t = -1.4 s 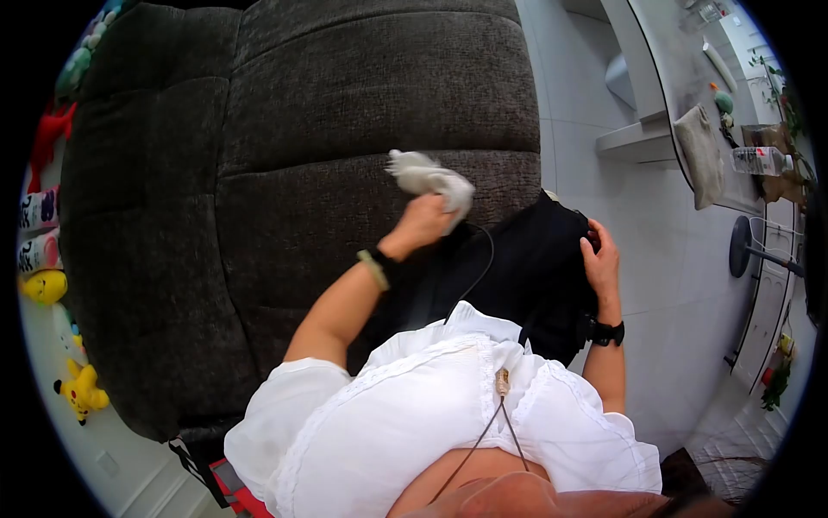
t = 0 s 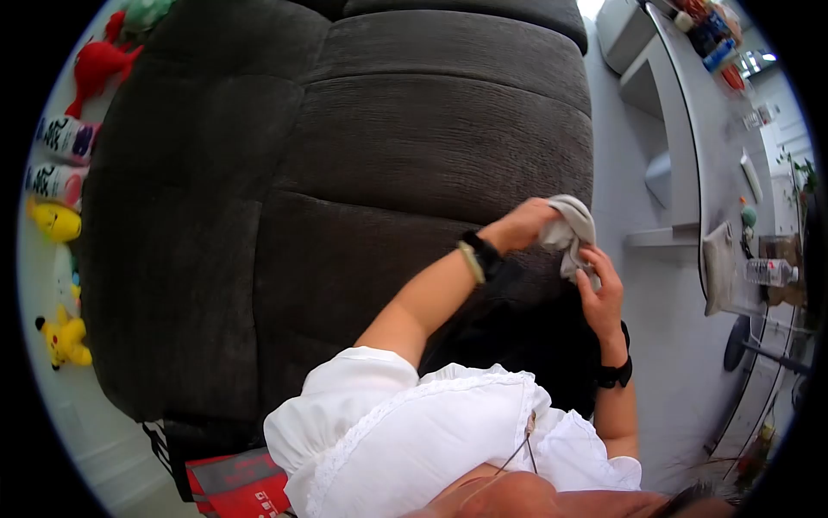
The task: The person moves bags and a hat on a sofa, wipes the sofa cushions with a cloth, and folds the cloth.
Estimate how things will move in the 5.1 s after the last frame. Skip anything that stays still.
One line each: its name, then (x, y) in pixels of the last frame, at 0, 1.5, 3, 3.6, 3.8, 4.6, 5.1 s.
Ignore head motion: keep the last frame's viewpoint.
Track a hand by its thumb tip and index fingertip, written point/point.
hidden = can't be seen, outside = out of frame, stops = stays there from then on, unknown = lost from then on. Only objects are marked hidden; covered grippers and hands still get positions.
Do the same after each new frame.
white cloth with frayed edge: (571, 229) (603, 270) (583, 246) (318, 140) (584, 227) (373, 226) (581, 248)
left hand: (559, 210)/(570, 219) (596, 241)/(599, 251) (571, 251)/(573, 256) (394, 128)/(384, 123) (569, 260)/(567, 262) (437, 216)/(433, 195) (603, 282)/(610, 273)
right hand: (581, 275)/(583, 251) (544, 282)/(544, 272) (549, 302)/(547, 293) (558, 317)/(556, 306) (560, 321)/(558, 310) (569, 340)/(567, 329) (633, 317)/(629, 307)

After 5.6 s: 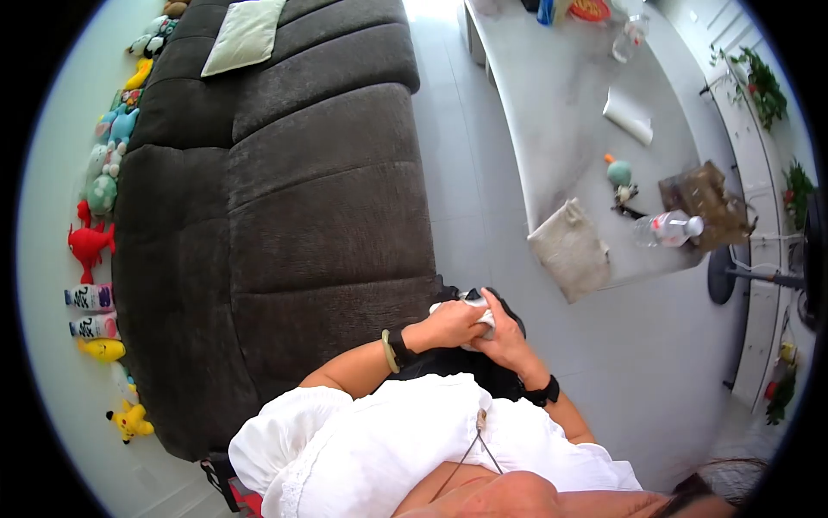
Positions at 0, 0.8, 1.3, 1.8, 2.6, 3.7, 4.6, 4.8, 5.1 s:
white cloth with frayed edge: (476, 311) (269, 291) (202, 221) (250, 164) (241, 175) (368, 117) (236, 109) (278, 107) (340, 86)
left hand: (481, 327)/(480, 321) (248, 306)/(253, 304) (195, 277)/(200, 266) (243, 215)/(246, 212) (252, 193)/(251, 186) (356, 150)/(364, 148) (245, 122)/(242, 123) (291, 115)/(292, 117) (352, 87)/(355, 90)
right hand: (473, 337)/(486, 292) (294, 267)/(290, 254) (222, 152)/(213, 159) (250, 114)/(250, 128) (263, 134)/(256, 147) (376, 75)/(378, 83) (265, 80)/(257, 89) (302, 76)/(298, 84) (359, 53)/(358, 60)

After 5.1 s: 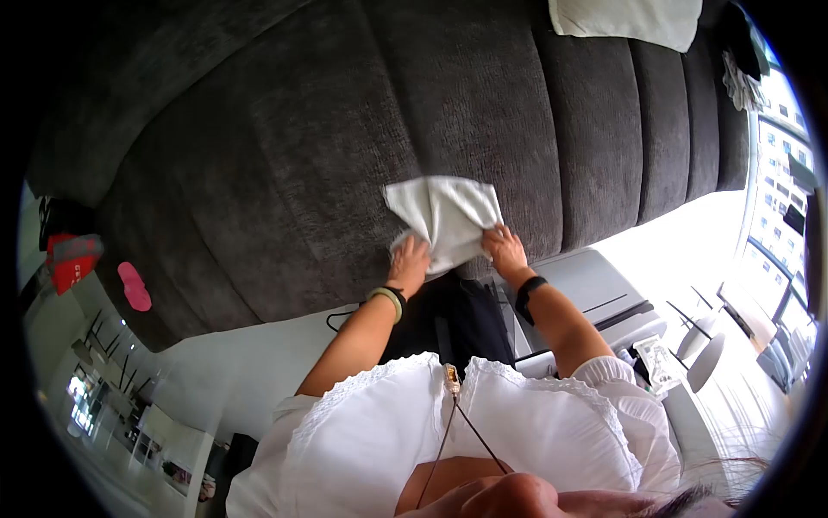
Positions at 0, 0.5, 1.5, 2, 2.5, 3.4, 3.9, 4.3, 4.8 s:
white cloth with frayed edge: (444, 218) (452, 312) (595, 95) (503, 89) (525, 254) (598, 297) (679, 82) (609, 80) (595, 258)
left hand: (425, 260)/(425, 258) (407, 304)/(409, 303) (505, 102)/(498, 91) (459, 137)/(466, 126) (493, 294)/(495, 290) (547, 304)/(541, 299) (639, 65)/(641, 54) (575, 94)/(586, 77) (576, 269)/(576, 266)
right hand: (494, 250)/(484, 245) (500, 323)/(490, 315) (668, 112)/(653, 83) (558, 132)/(547, 121) (558, 281)/(554, 278) (625, 303)/(624, 288) (700, 123)/(703, 114) (630, 133)/(627, 126) (615, 276)/(609, 275)

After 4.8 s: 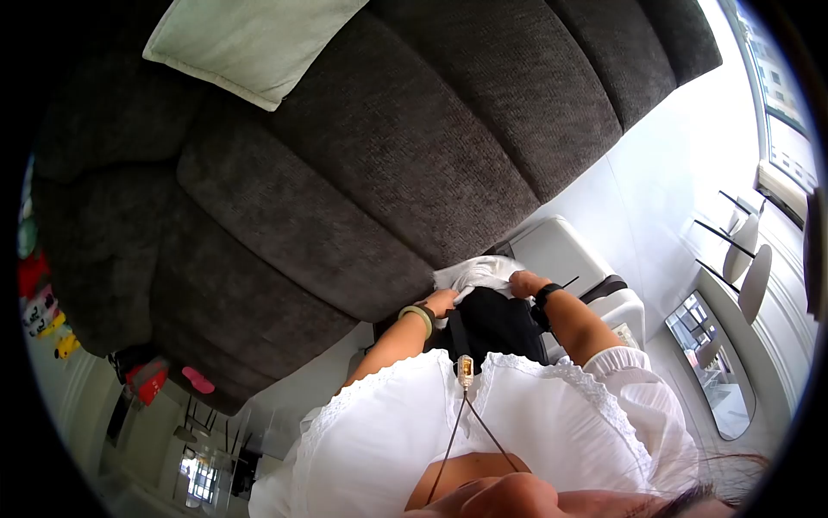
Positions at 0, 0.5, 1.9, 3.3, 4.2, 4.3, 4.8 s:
white cloth with frayed edge: (479, 275) (463, 275) outside (581, 232) (664, 89) (656, 67) outside
left hand: (447, 300)/(452, 294) (415, 301)/(420, 294) (386, 31)/(398, 8) (533, 260)/(539, 249) (646, 110)/(639, 103) (633, 83)/(627, 77) outside
right hand: (515, 285)/(513, 282) (508, 271)/(502, 262) (519, 0)/outside (626, 224)/(613, 214) (685, 71)/(667, 62) (678, 47)/(658, 38) outside

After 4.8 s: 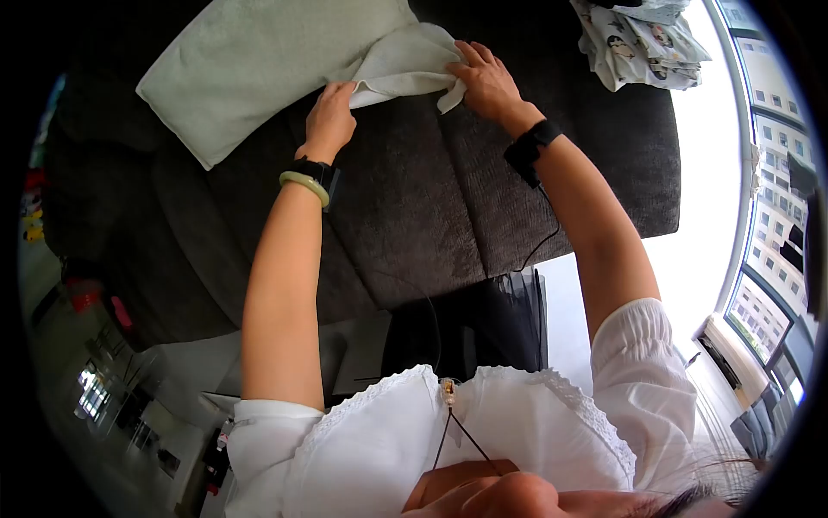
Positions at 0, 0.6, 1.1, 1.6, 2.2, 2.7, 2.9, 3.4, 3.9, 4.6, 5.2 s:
white cloth with frayed edge: (404, 65) (423, 123) (482, 301) (513, 226) (527, 7) (521, 92) (537, 158) (548, 277) (599, 278) (674, 204) (649, 106)
left hand: (341, 109)/(354, 82) (405, 168)/(419, 145) (449, 306)/(456, 305) (464, 247)/(475, 241) (463, 23)/outside (497, 150)/(509, 124) (516, 211)/(527, 187) (526, 296)/(536, 292) (568, 276)/(571, 277) (641, 197)/(644, 181) (621, 124)/(624, 90)
right hand: (467, 85)/(448, 66) (459, 161)/(447, 143) (510, 309)/(510, 308) (565, 216)/(560, 206) (585, 31)/(569, 8) (574, 124)/(561, 102) (584, 192)/(576, 169) (581, 301)/(577, 296) (625, 290)/(620, 281) (707, 214)/(705, 195) (674, 120)/(669, 100)

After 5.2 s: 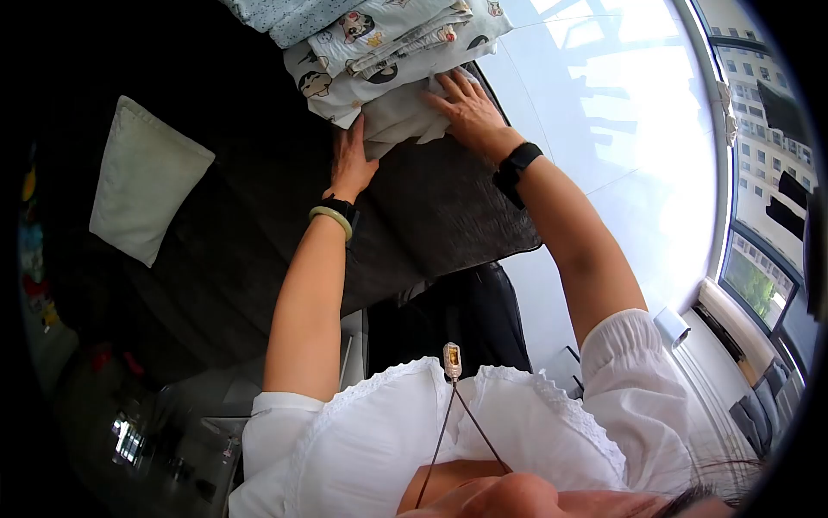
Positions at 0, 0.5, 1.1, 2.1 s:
white cloth with frayed edge: (402, 118) (462, 219) (473, 368) (558, 457)
left hand: (375, 158)/(362, 118) (433, 251)/(431, 232) (434, 366)/(448, 349) (553, 452)/(563, 449)
right hand: (453, 115)/(428, 94) (500, 210)/(490, 202) (501, 386)/(496, 373) (560, 463)/(564, 457)

